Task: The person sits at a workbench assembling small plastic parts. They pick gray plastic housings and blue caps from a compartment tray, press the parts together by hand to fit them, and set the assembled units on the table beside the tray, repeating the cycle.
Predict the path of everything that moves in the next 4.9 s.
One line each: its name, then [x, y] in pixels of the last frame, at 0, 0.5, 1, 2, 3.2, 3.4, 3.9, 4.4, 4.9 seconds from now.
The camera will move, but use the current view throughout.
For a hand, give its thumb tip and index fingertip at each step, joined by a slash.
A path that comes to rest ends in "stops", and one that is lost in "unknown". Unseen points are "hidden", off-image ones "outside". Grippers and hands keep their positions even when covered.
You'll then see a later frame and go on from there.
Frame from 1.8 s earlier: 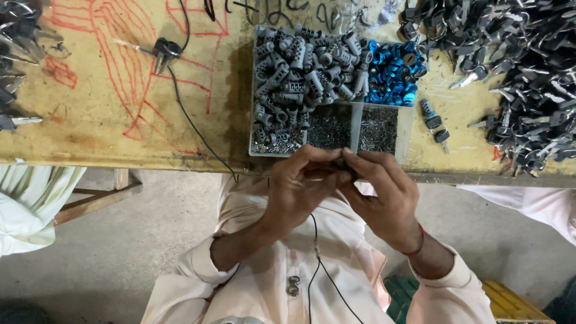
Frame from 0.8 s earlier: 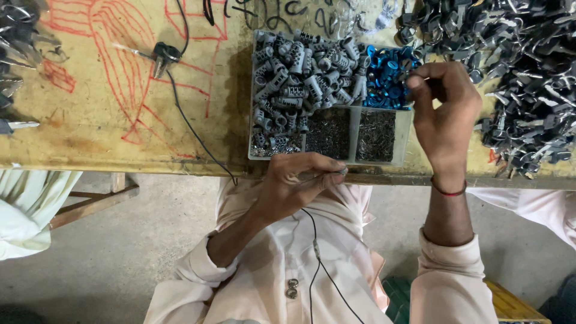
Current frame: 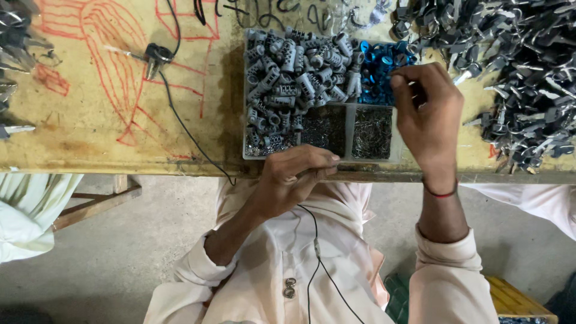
gray lock cylinder housing: [335, 163] [346, 159] [351, 168] [338, 172] [340, 168] [336, 164] [381, 120] hidden hidden
blue cap: [374, 131] [356, 161] [359, 167] [347, 172] [347, 167] hidden hidden hidden hidden
black keys with blue-capped cylinder: [427, 121] [427, 121] [427, 121] [427, 121] [391, 148] [365, 141] [393, 89] hidden hidden
left hand: [331, 170]/[329, 166] [325, 179]/[339, 165] [341, 189]/[350, 175] [345, 178]/[348, 161] [343, 173]/[343, 154] [338, 170]/[338, 151] [325, 192]/[322, 189] [289, 153]/[295, 146] [296, 161]/[293, 151]
right hand: [394, 80]/[395, 80] [370, 168]/[359, 154] [368, 163]/[360, 160] [428, 144]/[445, 119] [371, 168]/[407, 161] [341, 183]/[366, 153] [369, 150]/[373, 93] [331, 142]/[335, 129] [329, 145]/[333, 135]

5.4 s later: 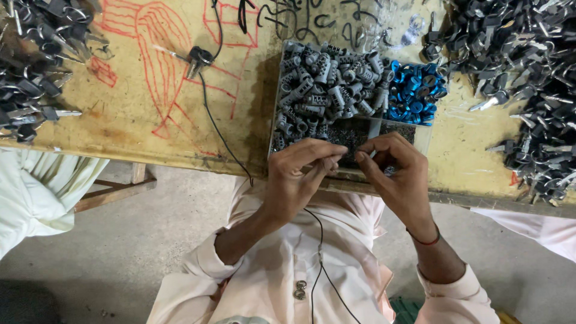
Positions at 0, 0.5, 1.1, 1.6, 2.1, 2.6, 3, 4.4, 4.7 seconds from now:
left hand: [334, 158]/[340, 148] [344, 157]/[347, 148] [346, 161]/[353, 150] [349, 175]/[350, 168] [350, 171]/[349, 166] [352, 170]/[352, 163] [348, 174]/[354, 169] [345, 179]/[349, 173] [346, 182]/[349, 175]
right hand: [360, 154]/[364, 152] [364, 161]/[365, 158] [366, 162]/[363, 162] [366, 172]/[373, 160] [390, 163]/[395, 157] [395, 157]/[400, 152] [362, 183]/[367, 174] [357, 185]/[364, 176] [359, 188]/[365, 177]

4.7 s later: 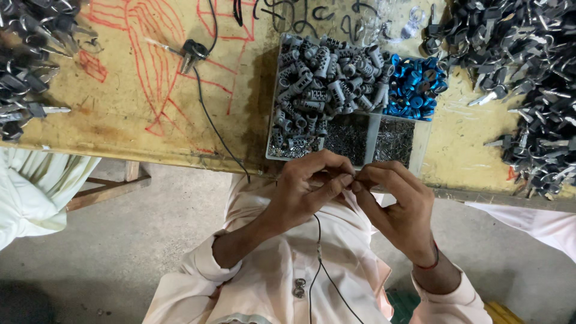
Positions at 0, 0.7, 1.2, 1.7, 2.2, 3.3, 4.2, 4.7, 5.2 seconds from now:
gray lock cylinder housing: hidden hidden [392, 127] [356, 176] [351, 176] [354, 175] [361, 172] [354, 165] [347, 158]
blue cap: hidden hidden hidden hidden hidden [419, 97] [367, 169] [362, 164] [356, 158]
left hand: [346, 179]/[349, 171] [343, 183]/[348, 182] [348, 187]/[352, 183] [345, 180]/[340, 178] [349, 182]/[343, 177] [349, 182]/[353, 170] [349, 192]/[353, 185] [359, 198]/[366, 179] [350, 165]/[356, 150]
right hand: [358, 185]/[364, 173] [384, 152]/[391, 138] [395, 133]/[402, 117] [362, 179]/[358, 164] [369, 188]/[359, 174] [421, 108]/[428, 100] [379, 171]/[383, 173] [370, 187]/[383, 175] [500, 86]/[508, 77]

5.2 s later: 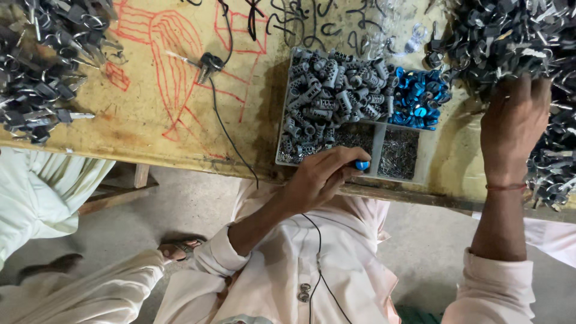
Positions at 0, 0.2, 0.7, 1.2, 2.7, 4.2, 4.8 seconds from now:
gray lock cylinder housing: [354, 165] [354, 165] [353, 166] [354, 167] [442, 134] [452, 135] [452, 135]
blue cap: [363, 165] [363, 166] [362, 167] [363, 168] hidden [450, 143] [450, 143]
black-headed keys on a ring: hidden hidden [513, 96] [527, 96] [448, 157] stops
left hand: [357, 171]/[363, 157] [356, 173]/[362, 159] [356, 176]/[364, 159] [356, 176]/[364, 160] [311, 165]/[316, 159] [327, 167]/[329, 157] [350, 170]/[356, 156]
right hand: [502, 98]/[509, 90] [479, 108]/[488, 99] [501, 101]/[515, 93] [524, 105]/[528, 98] [428, 155]/[431, 144] [365, 155]/[364, 148] [366, 164]/[367, 161]

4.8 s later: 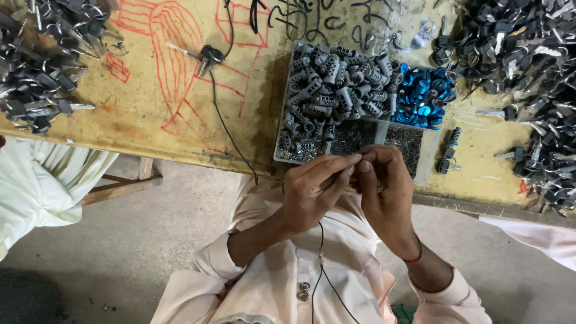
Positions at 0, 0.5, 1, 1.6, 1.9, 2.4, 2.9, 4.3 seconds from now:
left hand: [349, 169]/[355, 155] [348, 174]/[357, 162] [355, 179]/[359, 173] [352, 178]/[352, 173] [358, 179]/[360, 174] [360, 186]/[364, 181] [352, 186]/[353, 186] [358, 183]/[350, 179]
right hand: [366, 163]/[367, 160] [365, 165]/[365, 158] [364, 176]/[372, 169] [401, 164]/[411, 161] [386, 177]/[390, 173] [374, 188]/[385, 181] [381, 162]/[387, 153] [378, 190]/[367, 175]

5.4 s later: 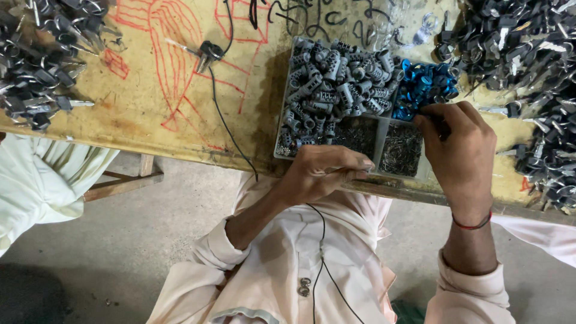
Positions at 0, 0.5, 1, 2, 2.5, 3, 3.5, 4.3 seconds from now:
gray lock cylinder housing: [369, 168] [368, 169] [368, 171] [368, 171] [368, 172] [370, 171] [370, 181] [364, 186]
blue cap: hidden hidden hidden hidden [434, 94] [405, 159] [379, 183] [374, 189]
left hand: [360, 175]/[361, 170] [361, 179]/[363, 171] [358, 179]/[362, 170] [362, 181]/[361, 173] [362, 183]/[363, 173] [359, 183]/[366, 176] [358, 196]/[358, 190] [367, 193]/[373, 177]
right hand: [420, 119]/[427, 117] [422, 114]/[433, 106] [431, 108]/[434, 108] [431, 97]/[437, 93] [436, 96]/[444, 89] [414, 155]/[406, 144] [388, 188]/[380, 172] [450, 167]/[459, 147]

